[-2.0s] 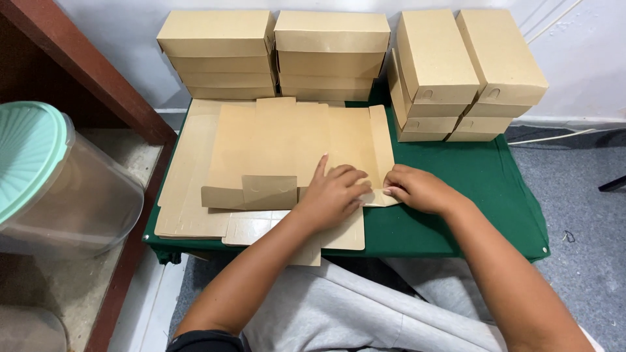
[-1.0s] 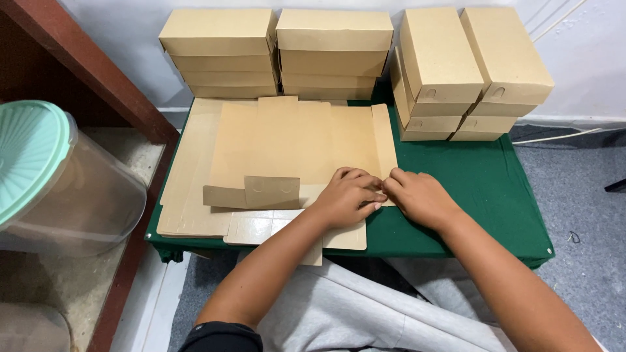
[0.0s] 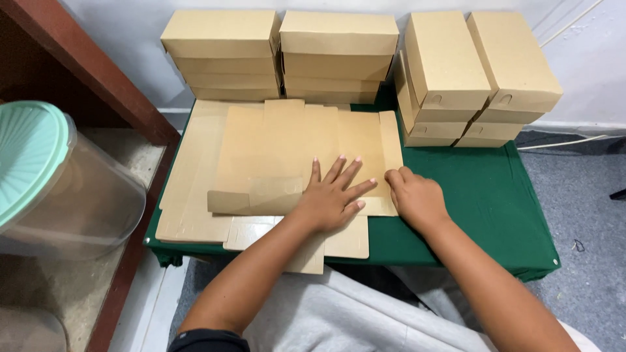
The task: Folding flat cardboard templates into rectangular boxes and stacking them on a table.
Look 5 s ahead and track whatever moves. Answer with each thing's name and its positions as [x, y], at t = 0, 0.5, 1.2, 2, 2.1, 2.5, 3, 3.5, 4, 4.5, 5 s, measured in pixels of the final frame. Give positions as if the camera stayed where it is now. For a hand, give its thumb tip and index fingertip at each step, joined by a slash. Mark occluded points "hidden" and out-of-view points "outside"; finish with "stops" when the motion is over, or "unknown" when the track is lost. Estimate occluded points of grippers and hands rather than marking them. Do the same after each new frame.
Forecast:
brown cardboard box template: [308, 158] [309, 159] [307, 181] [305, 195] [302, 194] [300, 202] [319, 207] [326, 193] [321, 193] [293, 197] [293, 182]
left hand: [364, 201]/[372, 183] [353, 214]/[358, 208] [311, 186]/[309, 168] [228, 175]/[223, 142] [241, 174]/[233, 147] [252, 170]/[246, 149] [251, 162]/[268, 135] [376, 237]/[364, 197] [352, 251]/[354, 207] [331, 230]/[326, 195] [333, 264]/[327, 216]
right hand: [394, 185]/[394, 182] [400, 175]/[394, 173] [397, 164]/[406, 137] [403, 177]/[398, 170] [394, 182]/[391, 176] [346, 199]/[343, 173] [377, 200]/[372, 190] [383, 213]/[381, 200] [397, 190]/[371, 173] [370, 200]/[360, 193] [351, 218]/[349, 212]

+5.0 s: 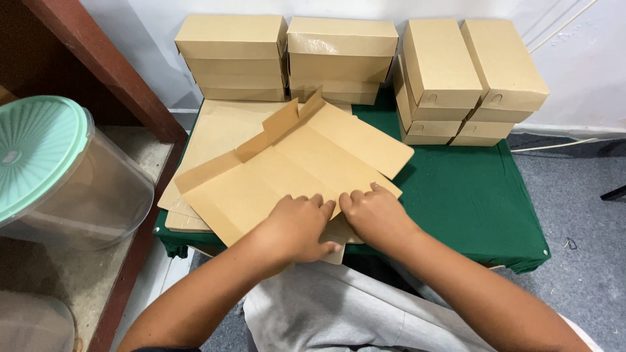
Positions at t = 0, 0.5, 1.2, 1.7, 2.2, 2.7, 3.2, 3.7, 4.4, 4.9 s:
brown cardboard box template: [298, 174] [315, 157] [315, 145] [317, 150] [318, 149] [305, 157] stops
left hand: [335, 249]/[330, 206] [293, 201]/[311, 205] [324, 218]/[329, 190] [330, 178]/[322, 185] [334, 174]/[330, 158] [335, 210]/[333, 180] [340, 219]/[336, 187] [340, 217]/[336, 186] [362, 205]/[359, 181] [362, 182]/[364, 162]
right hand: [352, 209]/[350, 204] [334, 220]/[338, 209] [346, 207]/[347, 203] [351, 167]/[353, 159] [353, 191]/[352, 178] [345, 196]/[338, 185] [346, 195]/[343, 184] [339, 214]/[342, 184] [393, 197]/[387, 193] [386, 173]/[385, 162]

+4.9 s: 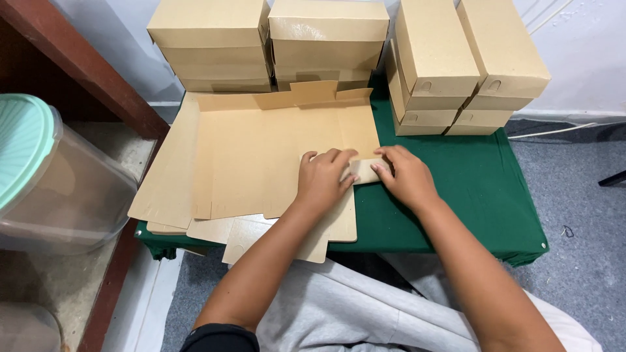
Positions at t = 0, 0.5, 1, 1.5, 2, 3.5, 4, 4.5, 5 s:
brown cardboard box template: [287, 150] [285, 147] [285, 149] [282, 149] [282, 157] [301, 146] [299, 143] [296, 136] [295, 134]
left hand: [352, 177]/[354, 156] [353, 177]/[354, 175] [353, 175]/[354, 173] [348, 171]/[351, 164] [280, 221]/[282, 172] [292, 175]/[287, 164] [263, 217]/[263, 194] [263, 174]/[261, 177] [244, 182]/[241, 176]
right hand: [377, 168]/[376, 156] [369, 163]/[373, 168] [365, 167]/[365, 170] [360, 175]/[359, 164] [344, 194]/[341, 170] [301, 191]/[305, 187] [300, 193]/[304, 188] [285, 196]/[283, 188] [265, 207]/[259, 190]

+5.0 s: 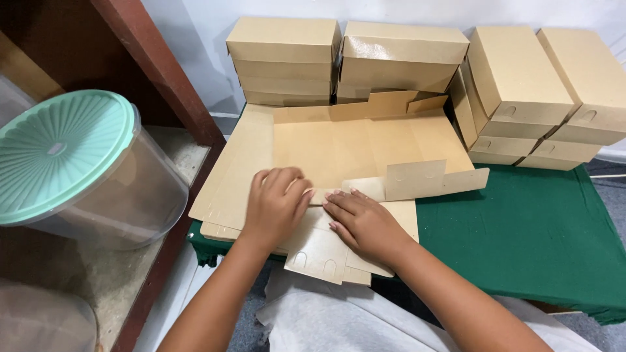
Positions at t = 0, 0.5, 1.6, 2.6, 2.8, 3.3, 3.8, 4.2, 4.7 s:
left hand: [311, 194]/[308, 187] [298, 211]/[297, 194] [308, 216]/[311, 198] [316, 201]/[316, 182] [318, 205]/[319, 189] [331, 199]/[318, 175] [403, 199]/[393, 173] [400, 200]/[394, 175] [399, 197]/[407, 184]
right hand: [330, 223]/[323, 204] [330, 221]/[323, 203] [346, 227]/[347, 202] [366, 218]/[356, 206] [408, 203]/[403, 194] [400, 210]/[398, 193] [404, 213]/[401, 193] [455, 199]/[446, 183] [434, 198]/[434, 194]

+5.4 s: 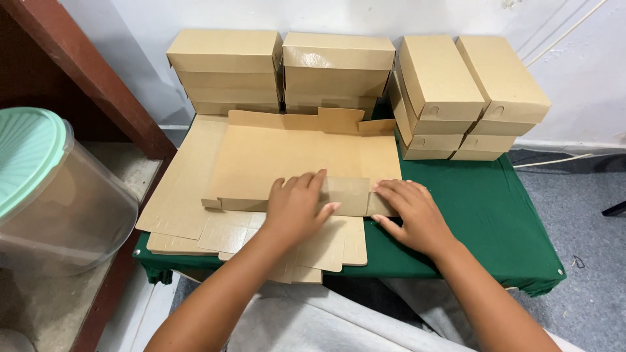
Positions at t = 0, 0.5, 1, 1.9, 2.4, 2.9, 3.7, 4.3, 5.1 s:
brown cardboard box template: [305, 161] [290, 179] [292, 180] [309, 200] [295, 195] [284, 188] [275, 168] [289, 172] [284, 170]
left hand: [332, 206]/[322, 172] [339, 242]/[349, 205] [266, 176]/[267, 157] [238, 173]/[240, 168] [231, 160]/[230, 138] [312, 221]/[318, 210] [334, 192]/[331, 169] [361, 191]/[365, 186] [365, 199]/[343, 170]
right hand: [377, 216]/[374, 190] [391, 192]/[393, 193] [365, 210]/[359, 178] [412, 196]/[412, 196] [385, 204]/[388, 208] [365, 194]/[366, 179] [360, 173]/[370, 152] [392, 156]/[385, 145] [382, 163]/[372, 145]

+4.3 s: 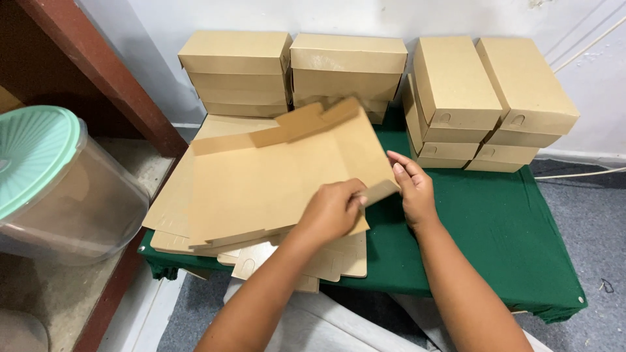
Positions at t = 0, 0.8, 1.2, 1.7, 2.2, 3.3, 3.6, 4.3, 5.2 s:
brown cardboard box template: [289, 178] [283, 175] [278, 177] [274, 175] [266, 175] [289, 179] stops
left hand: [360, 202]/[366, 197] [365, 210]/[345, 178] [346, 204]/[338, 172] [365, 212]/[346, 163] [335, 194]/[338, 190] [370, 219]/[353, 198] [366, 205]/[351, 186] [349, 185]/[339, 163] [366, 183]/[357, 173]
right hand: [398, 165]/[392, 153] [386, 173]/[377, 153] [368, 186]/[354, 170] [367, 185]/[350, 169] [363, 214]/[354, 168] [379, 177]/[370, 145] [375, 182]/[365, 151] [374, 178]/[363, 149] [358, 218]/[368, 153]

